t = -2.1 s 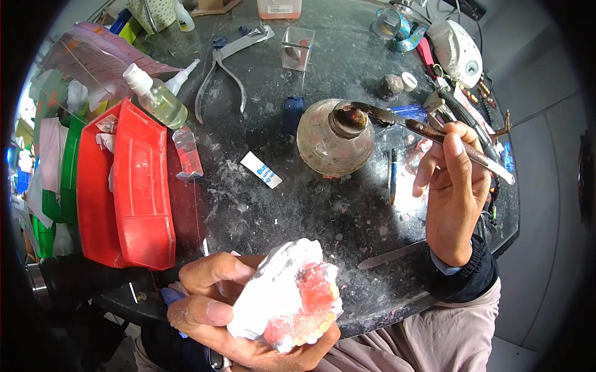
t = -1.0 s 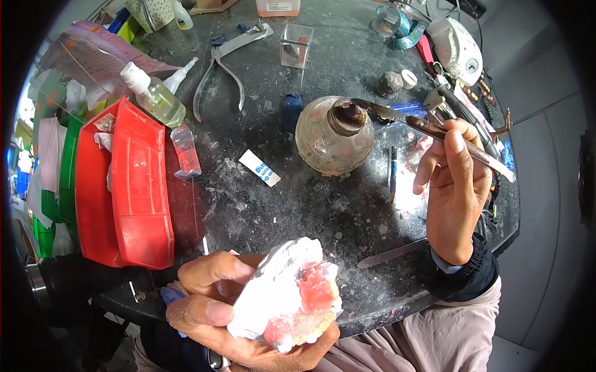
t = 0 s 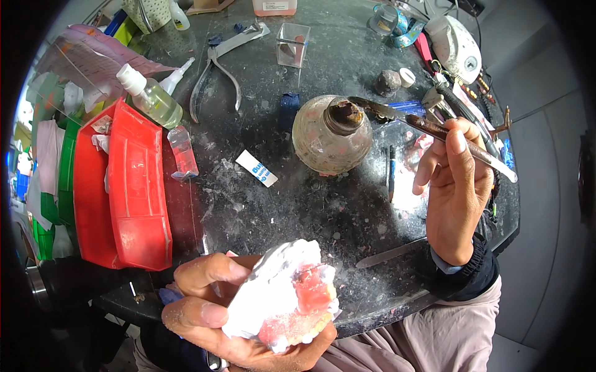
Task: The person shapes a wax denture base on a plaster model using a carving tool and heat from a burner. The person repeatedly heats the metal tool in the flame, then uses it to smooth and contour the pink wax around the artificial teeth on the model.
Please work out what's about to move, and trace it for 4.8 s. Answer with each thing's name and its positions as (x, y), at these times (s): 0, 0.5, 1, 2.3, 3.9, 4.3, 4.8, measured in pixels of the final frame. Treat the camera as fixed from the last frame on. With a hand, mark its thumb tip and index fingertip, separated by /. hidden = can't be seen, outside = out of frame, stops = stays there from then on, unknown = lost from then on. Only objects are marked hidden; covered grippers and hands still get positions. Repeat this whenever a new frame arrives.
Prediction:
white plaster dental model with pink wax denture: (285, 297) (287, 286) (283, 280) (296, 265) (332, 292) (334, 293) (340, 296)
metal wax knife with brown handle: (434, 130) (485, 249) (448, 309) (438, 128) (417, 274) stops
left hand: (340, 327)/(206, 290) (333, 315)/(219, 264) (307, 300)/(207, 247) (328, 304)/(208, 215) (368, 320)/(320, 238) (366, 323)/(328, 239) (365, 320)/(339, 241)
right hand: (458, 134)/(445, 124) (533, 251)/(508, 247) (460, 353)/(446, 328) (458, 128)/(440, 120) (450, 282)/(436, 250) (441, 281)/(421, 255) (447, 284)/(427, 258)

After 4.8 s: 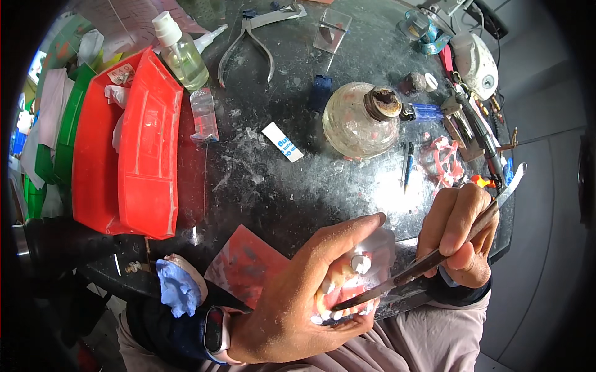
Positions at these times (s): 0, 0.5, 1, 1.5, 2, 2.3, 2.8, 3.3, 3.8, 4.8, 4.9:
white plaster dental model with pink wax denture: (357, 279) (356, 279) (355, 279) (356, 279) (357, 280) (357, 281) (357, 280) (353, 281) (344, 261) (351, 253) (353, 255)
metal wax knife with brown handle: (436, 257) (436, 256) (436, 253) (435, 253) (435, 252) (435, 252) (433, 248) (438, 248) (452, 222) (460, 135) (458, 135)
left hand: (374, 307)/(366, 221) (377, 311)/(366, 222) (373, 309)/(361, 222) (373, 311)/(360, 222) (373, 313)/(360, 223) (378, 311)/(366, 222) (374, 312)/(365, 220) (373, 314)/(365, 223) (374, 312)/(340, 197) (364, 291)/(294, 190) (371, 300)/(306, 200)
right hand: (468, 267)/(448, 243) (469, 266)/(448, 241) (468, 260)/(449, 236) (470, 256)/(450, 234) (470, 253)/(447, 235) (471, 251)/(446, 235) (471, 246)/(447, 226) (473, 240)/(450, 223) (502, 198)/(476, 187) (483, 136)/(466, 131) (481, 136)/(464, 131)

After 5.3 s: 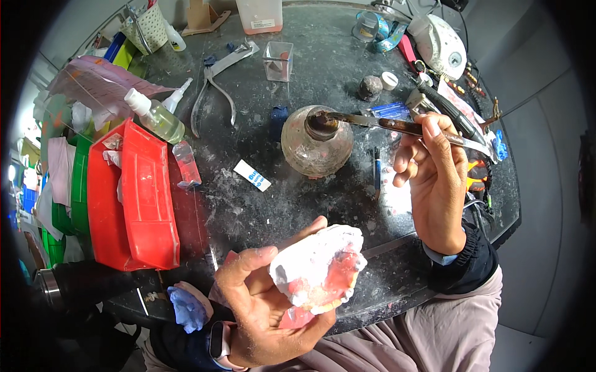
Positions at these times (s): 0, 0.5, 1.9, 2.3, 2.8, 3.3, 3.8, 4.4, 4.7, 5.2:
white plaster dental model with pink wax denture: (319, 268) (327, 272) (274, 320) (287, 309) (299, 306) (301, 308) (303, 312) (333, 328) (329, 327) (276, 309)
metal wax knife with brown handle: (413, 128) (413, 129) (351, 338) (363, 329) (357, 333) (357, 332) (377, 326) (374, 321) (379, 317) (452, 210)
rectangular pink wax sheet: (272, 302) (272, 302) (272, 302) (298, 332) (301, 326) stops
small piece of pink wax: hidden hidden hidden hidden hidden (347, 284) (353, 281) (349, 276) (353, 272) (383, 148)
left hand: (342, 306)/(267, 237) (344, 309)/(269, 259) (291, 334)/(265, 301) (298, 325)/(271, 286) (321, 322)/(283, 286) (320, 323)/(283, 287) (324, 325)/(291, 290) (339, 349)/(344, 304) (338, 349)/(338, 302) (306, 327)/(267, 281)
right hand: (438, 124)/(420, 123) (439, 123)/(420, 123) (348, 338)/(351, 334) (356, 322)/(361, 320) (352, 331)/(355, 326) (350, 333)/(353, 327) (370, 324)/(371, 321) (366, 319)/(369, 314) (369, 318)/(375, 312) (439, 216)/(439, 188)

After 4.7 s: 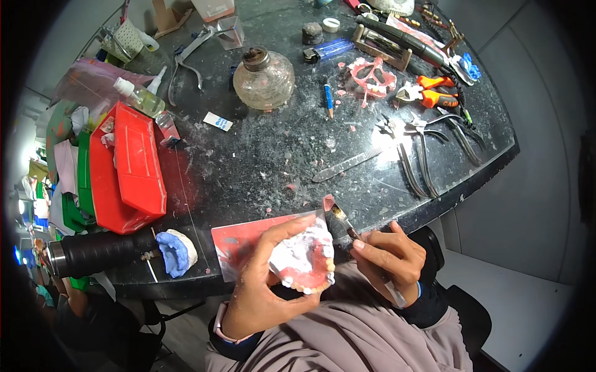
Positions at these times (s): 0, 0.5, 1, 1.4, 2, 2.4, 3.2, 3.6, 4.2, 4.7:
white plaster dental model with pink wax denture: (304, 259) (232, 222) (206, 131) (202, 152) (209, 163) (211, 162) (221, 159) (233, 159) (241, 162) (240, 162)
metal wax knife with brown handle: (366, 251) (397, 103) (329, 26) (327, 31) (328, 30) (327, 31) (325, 30) (316, 47) (309, 63) (317, 52)
small piece of pink wax: (328, 202) (309, 64) (262, 42) (266, 52) (266, 52) (265, 53) (265, 53) (273, 98) (257, 147) (262, 128)
left hand: (322, 288)/(307, 225) (269, 247)/(215, 185) (241, 159)/(186, 108) (245, 174)/(177, 120) (255, 180)/(176, 129) (250, 179)/(178, 127) (257, 184)/(187, 130) (263, 184)/(198, 130) (265, 192)/(206, 130) (267, 193)/(203, 132)
right hand: (358, 256)/(357, 242) (383, 110)/(378, 87) (328, 20)/(311, 26) (326, 23)/(311, 31) (328, 22)/(311, 31) (328, 23)/(310, 32) (327, 23)/(310, 31) (327, 27)/(311, 44) (303, 59)/(300, 79) (312, 46)/(302, 64)

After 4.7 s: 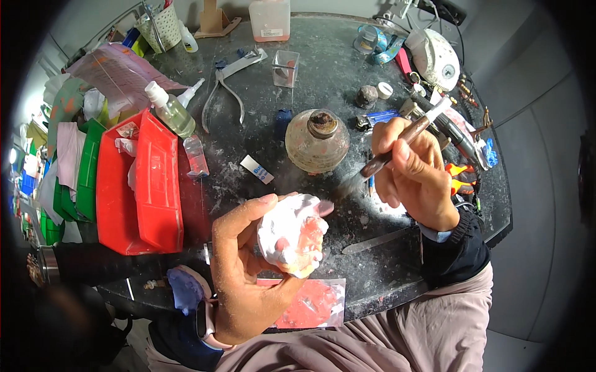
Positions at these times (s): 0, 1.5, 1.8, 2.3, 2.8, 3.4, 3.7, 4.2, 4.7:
white plaster dental model with pink wax denture: (292, 235) (284, 224) (285, 225) (285, 226) (287, 228) (285, 229) (285, 231) stops
metal wax knife with brown handle: (396, 149) (410, 208) (408, 207) (408, 210) (409, 212) (410, 215) (416, 198) (407, 192) (419, 194)
left hand: (308, 263)/(261, 197) (309, 260)/(248, 194) (309, 264)/(249, 196) (310, 265)/(253, 196) (308, 263)/(251, 199) (309, 261)/(251, 197) (305, 269)/(252, 199) (305, 273)/(250, 198) (298, 273)/(248, 198)
right hand: (396, 144)/(376, 152) (389, 214)/(396, 204) (384, 216)/(393, 204) (384, 219)/(394, 204) (403, 229)/(404, 201) (382, 226)/(399, 212) (424, 218)/(419, 188) (405, 219)/(400, 192) (422, 217)/(418, 194)

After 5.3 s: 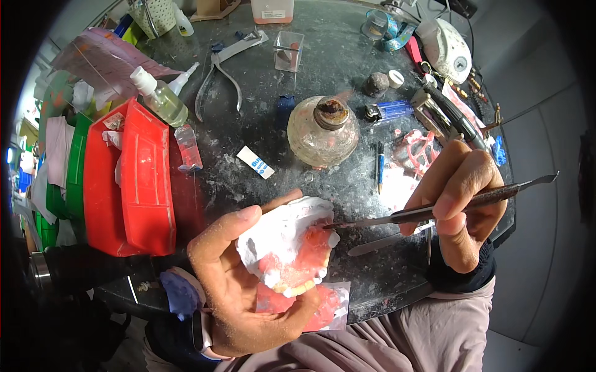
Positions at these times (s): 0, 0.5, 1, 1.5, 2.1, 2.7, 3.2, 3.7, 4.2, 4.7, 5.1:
metal wax knife with brown handle: (444, 208) (432, 225) (431, 224) (440, 216) (444, 218) (439, 226) (439, 225) (449, 220) (450, 222) (442, 230) (435, 241)
left hand: (303, 282)/(245, 205) (306, 284)/(247, 204) (311, 286)/(251, 205) (329, 288)/(251, 210) (324, 288)/(247, 211) (308, 284)/(245, 205) (315, 288)/(248, 205) (318, 285)/(246, 208) (313, 286)/(245, 207) (317, 285)/(255, 204) (313, 285)/(258, 200)
right hand: (449, 238)/(445, 204) (426, 268)/(432, 212) (422, 266)/(431, 215) (434, 267)/(444, 210) (441, 260)/(444, 217) (429, 267)/(430, 230) (428, 265)/(431, 231) (437, 261)/(443, 224) (440, 266)/(446, 226) (428, 279)/(436, 227) (411, 280)/(422, 238)

